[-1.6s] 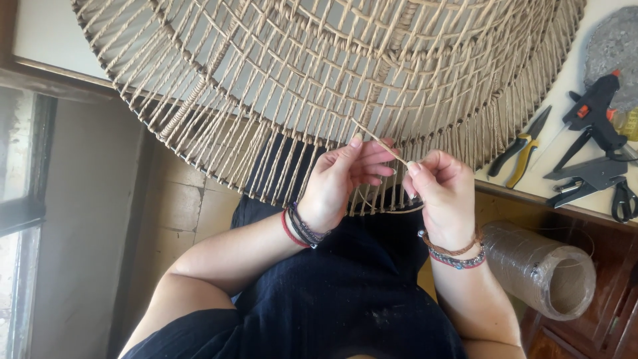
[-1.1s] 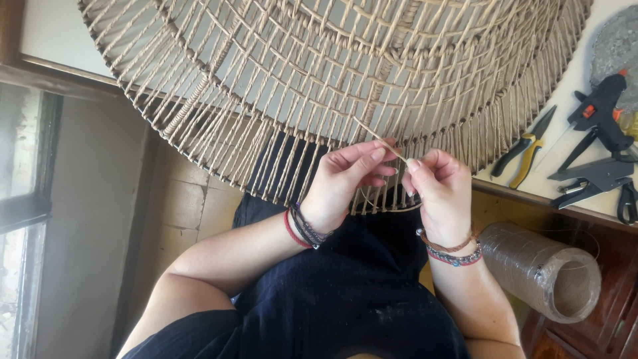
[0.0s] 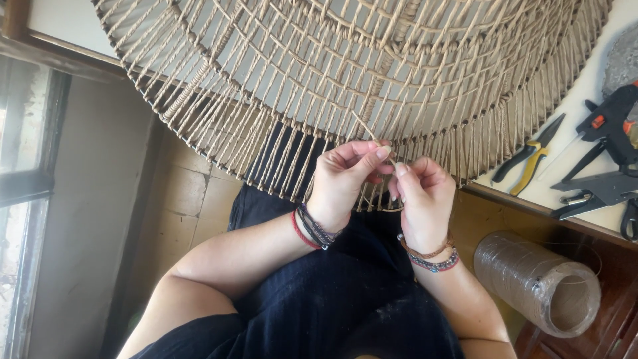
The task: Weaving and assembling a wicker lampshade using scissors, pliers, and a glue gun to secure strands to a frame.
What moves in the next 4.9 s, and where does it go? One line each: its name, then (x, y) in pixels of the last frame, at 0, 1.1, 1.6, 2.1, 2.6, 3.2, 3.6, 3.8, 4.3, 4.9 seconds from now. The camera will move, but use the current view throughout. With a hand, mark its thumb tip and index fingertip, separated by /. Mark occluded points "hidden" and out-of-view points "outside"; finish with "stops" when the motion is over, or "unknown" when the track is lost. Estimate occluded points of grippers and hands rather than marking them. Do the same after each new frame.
yellow and black pliers: (534, 149) (535, 160) (435, 168) (416, 160) (410, 163) (408, 166) (405, 169) (403, 171) stops
tan wicker strand: (386, 154) (376, 156) (359, 157) (352, 149) (352, 151) (349, 147) (338, 146) (332, 145) (351, 145) (350, 146)
left hand: (388, 149)/(387, 145) (375, 150)/(376, 152) (361, 157)/(362, 154) (357, 155)/(355, 154) (355, 156)/(354, 157) (351, 149)/(350, 156) (330, 147)/(328, 159) (319, 144)/(327, 151) (351, 147)/(359, 173) (352, 145)/(357, 175)
right hand: (398, 163)/(402, 181) (522, 177)/(535, 184) (457, 190)/(440, 159) (440, 182)/(418, 152) (434, 177)/(417, 155) (424, 180)/(410, 157) (418, 184)/(406, 172) (414, 186)/(403, 182) (411, 188)/(394, 179) (412, 188)/(396, 180)

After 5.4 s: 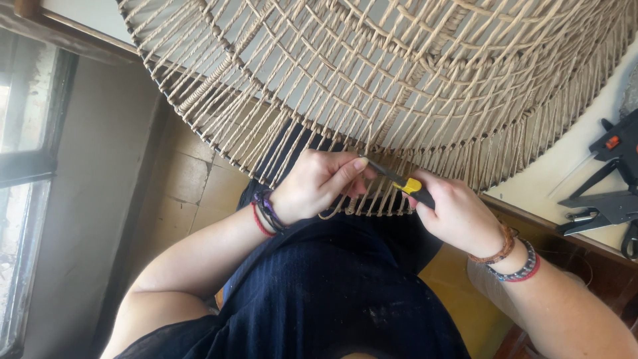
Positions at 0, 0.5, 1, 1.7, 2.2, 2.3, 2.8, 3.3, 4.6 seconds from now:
left hand: (364, 157)/(366, 186) (343, 168)/(333, 145) (364, 162)/(364, 173) (362, 167)/(362, 172) (360, 170)/(360, 173) (361, 169)/(361, 172) (366, 166)/(364, 171) (367, 169)/(372, 159) (377, 164)/(380, 185)
right hand: (423, 203)/(408, 193) (418, 202)/(406, 191) (422, 201)/(406, 183) (428, 196)/(414, 180) (417, 207)/(403, 179) (425, 198)/(414, 179) (427, 200)/(420, 183) (426, 197)/(414, 186) (412, 194)/(404, 178)

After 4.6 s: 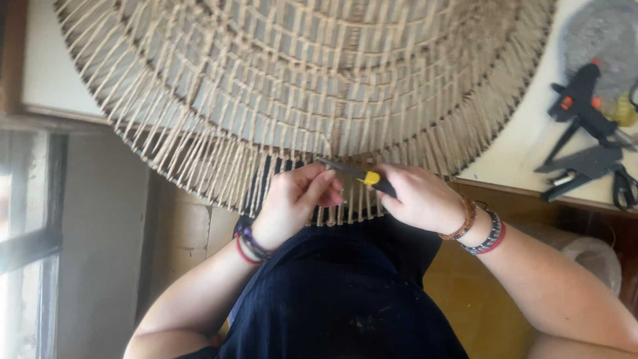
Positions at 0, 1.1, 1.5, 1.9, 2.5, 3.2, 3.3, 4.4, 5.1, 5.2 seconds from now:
yellow and black pliers: (371, 178) (515, 146) stops
dark gray stapler: (582, 167) (598, 161) (602, 174) (528, 233) (410, 213) (377, 189) (374, 190) (363, 185) (381, 187) (380, 189)
tan wicker strand: (330, 168) hidden hidden hidden (327, 176) (320, 167) (318, 167) (315, 160) (319, 164) (320, 165)
left hand: (334, 172)/(343, 191) (487, 213)/(486, 209) (483, 223)/(482, 219) (485, 238)/(484, 198) (319, 186)/(315, 176) (316, 179)/(319, 180) (314, 178)/(318, 180) (310, 171)/(316, 171) (313, 174)/(325, 169) (316, 175)/(328, 172)
right hand: (382, 192)/(373, 179) (542, 162)/(597, 175) (551, 189)/(582, 192) (536, 286)/(486, 233) (403, 234)/(402, 218) (390, 209)/(385, 187) (387, 210)/(382, 187) (370, 205)/(378, 184) (384, 215)/(387, 188) (384, 216)/(386, 191)

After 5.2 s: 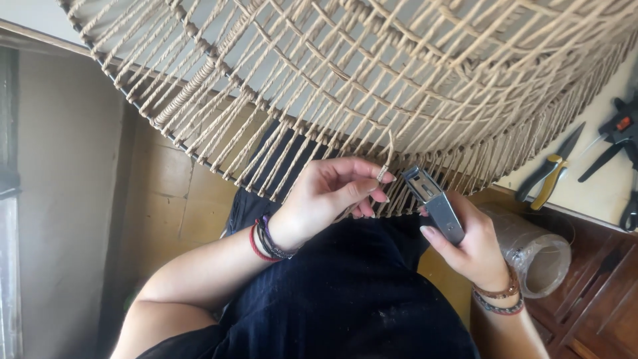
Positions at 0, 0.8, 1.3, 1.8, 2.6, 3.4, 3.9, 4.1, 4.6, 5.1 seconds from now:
dark gray stapler: (435, 204) (440, 213) (446, 213) (457, 217) (572, 231) (608, 182) (597, 184) stops
black tweezers: (599, 163) (599, 163) (599, 163) (599, 163) (599, 163) outside (492, 198) (467, 208) (441, 217) (417, 202)
tan wicker strand: (382, 175) (391, 167) (388, 168) hidden hidden hidden hidden (392, 187) (383, 177) (386, 174)
left hand: (375, 184)/(387, 182) (390, 173)/(389, 180) (390, 178)/(385, 154) (398, 174)/(400, 174) (597, 210)/(598, 205) (591, 229)/(624, 219) (448, 259)/(464, 249) (375, 204)/(378, 181) (384, 191)/(385, 169) (385, 192)/(386, 168)
right hand: (424, 228)/(428, 200) (433, 238)/(435, 223) (438, 238)/(440, 225) (455, 243)/(457, 225) (568, 252)/(556, 240) (575, 208)/(618, 201) (476, 214)/(461, 209) (473, 215)/(446, 202) (440, 215)/(445, 201) (426, 208)/(431, 194)

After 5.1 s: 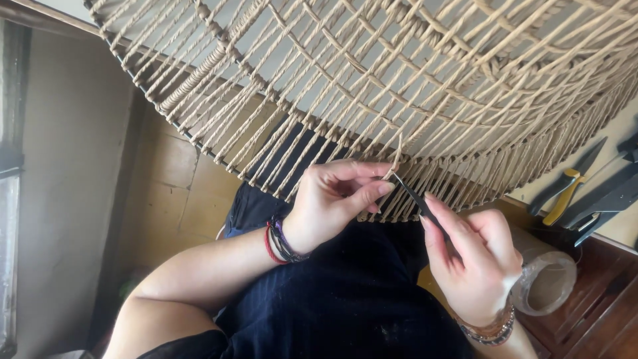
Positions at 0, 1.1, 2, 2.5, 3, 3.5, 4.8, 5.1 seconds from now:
black tweezers: (421, 204) (420, 208) (416, 211) (414, 211) (414, 209) (434, 217) (422, 208) (411, 200)
left hand: (388, 193)/(391, 168) (387, 191)/(392, 171) (383, 197)/(386, 182) (385, 193)/(385, 184) (384, 193)/(383, 188) stops
right hand: (430, 211)/(436, 197) (426, 215)/(433, 201) (430, 227)/(434, 214) (430, 225)/(430, 213) (428, 226)/(430, 212) (430, 220)/(431, 203) (422, 219)/(420, 205) (415, 211)/(422, 206)

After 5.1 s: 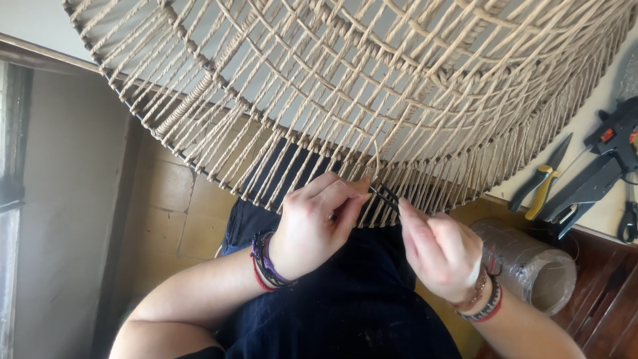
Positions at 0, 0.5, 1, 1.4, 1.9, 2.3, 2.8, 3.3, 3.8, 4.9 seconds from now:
left hand: (363, 193)/(362, 194) (361, 193)/(361, 193) (360, 193)/(358, 193) (357, 192)/(355, 194) (359, 194)/(360, 188) (357, 194)/(353, 195) (357, 194)/(354, 197) (359, 196)/(358, 195) (359, 194)/(354, 193) (367, 193)/(375, 176)
right hand: (399, 214)/(404, 207) (402, 220)/(403, 205) (400, 219)/(397, 205) (399, 217)/(402, 202) (399, 217)/(403, 203) (397, 214)/(397, 203) (396, 214)/(398, 203) (397, 216)/(398, 204) (396, 218)/(399, 204) (413, 216)/(416, 204)

